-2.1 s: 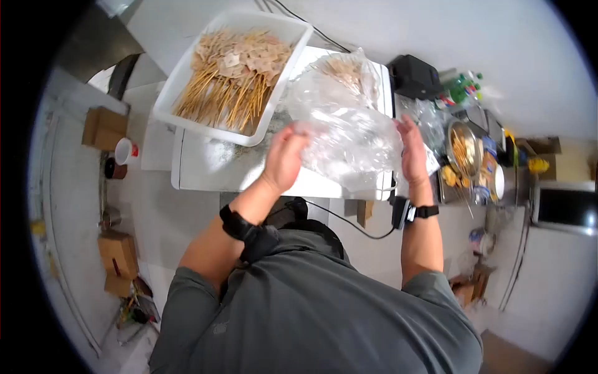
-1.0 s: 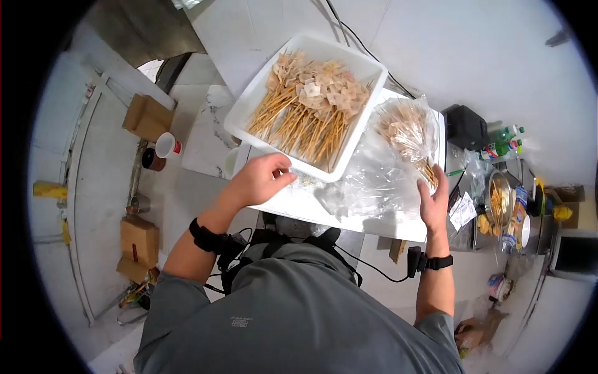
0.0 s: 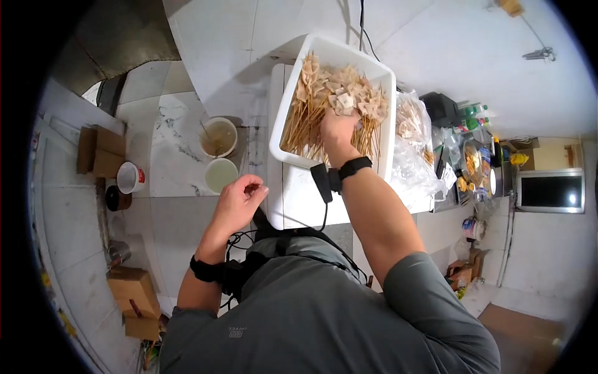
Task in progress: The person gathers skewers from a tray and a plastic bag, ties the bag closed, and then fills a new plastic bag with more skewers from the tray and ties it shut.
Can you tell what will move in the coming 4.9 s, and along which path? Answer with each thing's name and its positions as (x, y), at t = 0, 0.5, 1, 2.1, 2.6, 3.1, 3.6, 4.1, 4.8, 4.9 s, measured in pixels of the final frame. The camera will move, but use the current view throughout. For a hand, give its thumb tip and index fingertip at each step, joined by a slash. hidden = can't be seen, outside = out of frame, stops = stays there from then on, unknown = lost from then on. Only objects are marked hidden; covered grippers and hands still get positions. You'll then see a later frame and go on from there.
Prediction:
bunch of meat skewers: hidden hidden hidden (341, 103) (361, 102) (390, 91) (416, 89) (415, 106) (430, 125) (442, 138)
left hand: (264, 187)/(259, 183) (252, 183)/(248, 181) (264, 186)/(259, 183) (261, 189)/(256, 185) (284, 180)/(279, 176) (334, 144)/(351, 144) (333, 122)/(351, 116) (330, 121)/(349, 122) (368, 145)/(380, 141) (381, 162)/(390, 159)
right hand: (328, 114)/(345, 114) (356, 114)/(355, 120) (316, 100)/(328, 109) (317, 111)/(338, 101) (353, 110)/(350, 111) (367, 111)/(367, 109) (369, 110)/(375, 107) (372, 111)/(370, 116) (399, 138)/(394, 138) (415, 153)/(410, 153)

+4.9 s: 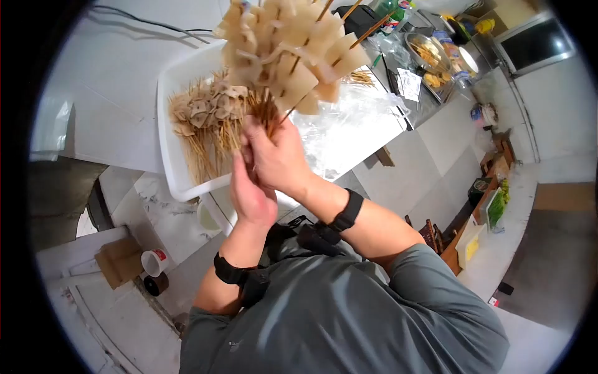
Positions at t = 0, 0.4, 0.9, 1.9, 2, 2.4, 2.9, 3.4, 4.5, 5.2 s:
clear plastic bag: (341, 126) (359, 120) (372, 122) (370, 153) (373, 149) (380, 152) (437, 222) (459, 207) (394, 116) (396, 112)
bunch of meat skewers: (280, 65) (429, 115) (390, 132) (456, 135) (436, 111) (417, 96) (481, 188) (499, 183) (425, 62) (395, 129)
left hand: (235, 150)/(254, 133) (331, 160)/(317, 150) (336, 129)/(332, 121) (320, 135)/(306, 130) (329, 134)/(316, 128) (360, 122)/(349, 116) (428, 208)/(421, 208) (460, 175)/(454, 178) (364, 134)/(355, 126) (367, 128)/(357, 120)
right hand: (251, 115)/(251, 117) (419, 141)/(418, 143) (415, 153)/(416, 146) (435, 159)/(435, 150) (417, 147)/(418, 140) (413, 132)/(414, 133) (466, 203)/(466, 206) (487, 201)/(487, 206) (427, 93)/(427, 89) (426, 134)/(425, 130)

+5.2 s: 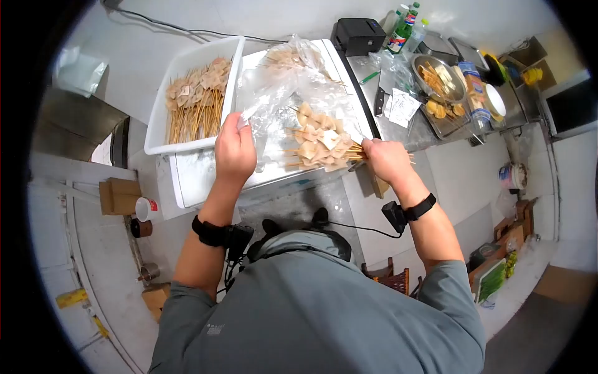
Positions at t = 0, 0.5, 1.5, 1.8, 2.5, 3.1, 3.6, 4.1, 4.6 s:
clear plastic bag: (285, 110) (281, 118) (284, 117) (285, 118) (290, 133) (293, 132) (291, 132) (293, 139) (266, 126)
white plastic tray of skewers: (196, 97) (196, 97) (196, 97) (196, 97) (196, 97) (197, 102) (198, 106) (187, 125) (185, 124)
bunch of meat skewers: (327, 140) (319, 127) (318, 134) (315, 126) (311, 124) (304, 118) (301, 121) (308, 127) (284, 118)
left hand: (245, 122)/(245, 115) (255, 142)/(255, 131) (249, 158)/(249, 148) (247, 166)/(247, 159) (251, 158)/(250, 167) (174, 144)/(188, 148) (158, 143)/(161, 145) (157, 172)/(161, 173) (245, 171)/(250, 179)
right hand: (369, 154)/(370, 149) (356, 144)/(358, 145) (328, 158)/(340, 157) (333, 149)/(341, 149) (336, 140)/(340, 140) (331, 133)/(332, 132) (323, 140)/(327, 138) (330, 145)/(335, 142) (310, 112)/(308, 107)

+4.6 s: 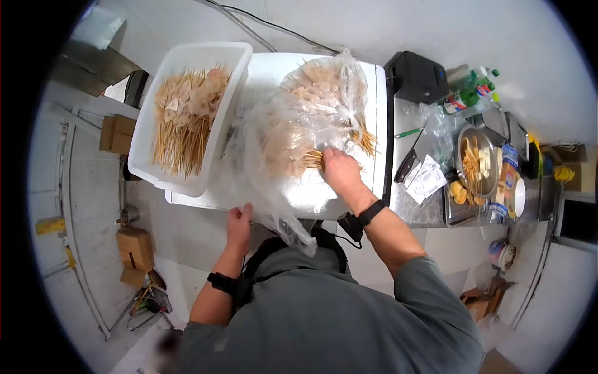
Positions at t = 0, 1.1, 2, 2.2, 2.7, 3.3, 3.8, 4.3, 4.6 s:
clear plastic bag: (276, 154) (281, 157) (291, 168) (291, 169) (283, 154) (299, 133) (270, 138) (181, 142) (181, 142)
tied plastic bag of skewers: (329, 92) (342, 72) stops
bunch of meat skewers: (297, 151) (303, 159) (300, 161) (300, 158) (295, 148) (319, 108) (308, 113) (272, 119) (272, 119)
left hand: (237, 201)/(242, 206) (251, 200)/(254, 206) (293, 119)/(291, 109) (294, 119)/(295, 109) (264, 169)/(246, 150) (267, 177)/(254, 161) unknown
right hand: (327, 162)/(327, 154) (362, 98)/(373, 93) (330, 176)/(329, 146) (331, 165)/(331, 154) (331, 167)/(331, 153) (337, 132)/(345, 129) (326, 130)/(335, 128) (212, 163)/(219, 150) (206, 177)/(213, 167)

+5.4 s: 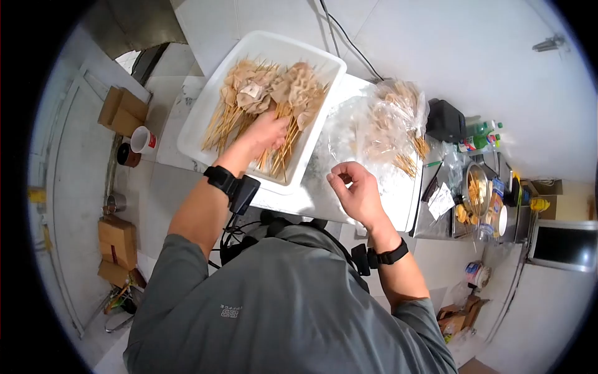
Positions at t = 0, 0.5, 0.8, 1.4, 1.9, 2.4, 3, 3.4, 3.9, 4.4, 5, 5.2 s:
clear plastic bag: (364, 140) (364, 140) (364, 140) (364, 140) (364, 140) (364, 140) (374, 160) (403, 161) (400, 155) (387, 154) (371, 153) (371, 153)
bunch of meat skewers: (294, 103) (288, 84) (281, 63) (277, 53) (378, 95) (462, 143) (433, 202) (414, 167) (398, 158) (387, 157) (373, 162) (368, 159)
left hand: (288, 118)/(288, 122) (289, 111)/(292, 118) (297, 103)/(302, 105) (304, 113)/(306, 116) (334, 157)/(335, 134) (389, 164)/(389, 159) (355, 178)/(338, 170) (404, 169)/(387, 168) (411, 188)/(399, 179) (392, 193)/(386, 180) (344, 161)/(325, 151) (283, 131)/(254, 124)
right hand: (330, 176)/(336, 172) (296, 139)/(296, 137) (317, 126)/(295, 127) (323, 114)/(298, 108) (326, 118)/(324, 118) (413, 152)/(401, 164) (438, 211)/(439, 206) (427, 176)/(429, 171) (401, 181)/(401, 173) (385, 175)/(384, 170) (379, 174)/(379, 165) (390, 179)/(396, 170)

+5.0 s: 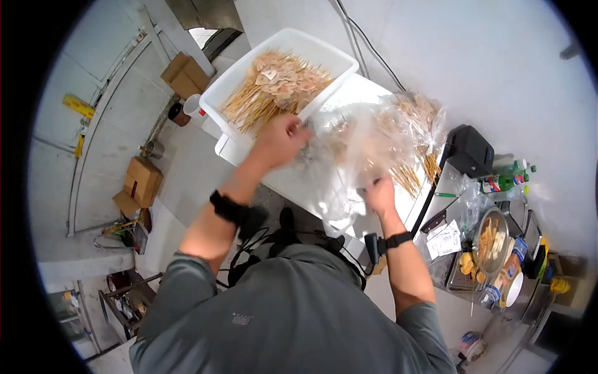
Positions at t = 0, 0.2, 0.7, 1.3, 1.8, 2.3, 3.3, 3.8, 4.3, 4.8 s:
bunch of meat skewers: hidden hidden hidden (297, 93) (290, 83) (286, 36) (308, 42) (321, 51) (434, 160) (475, 189)
left hand: (309, 135)/(299, 125) (277, 107)/(258, 97) (284, 107)/(276, 106) (294, 108)/(286, 112) (286, 95)/(281, 98) (297, 67)/(293, 73) (322, 89)/(321, 95) (322, 107)/(321, 106) (362, 180)/(366, 165) (422, 240)/(423, 232)
right hand: (366, 176)/(372, 169) (377, 184)/(388, 178) (369, 216)/(377, 217) (376, 210)/(383, 211) (399, 197)/(405, 196) (309, 116)/(304, 112) (334, 110)/(318, 106) (325, 108)/(321, 102) (391, 153)/(369, 152) (451, 215)/(444, 206)

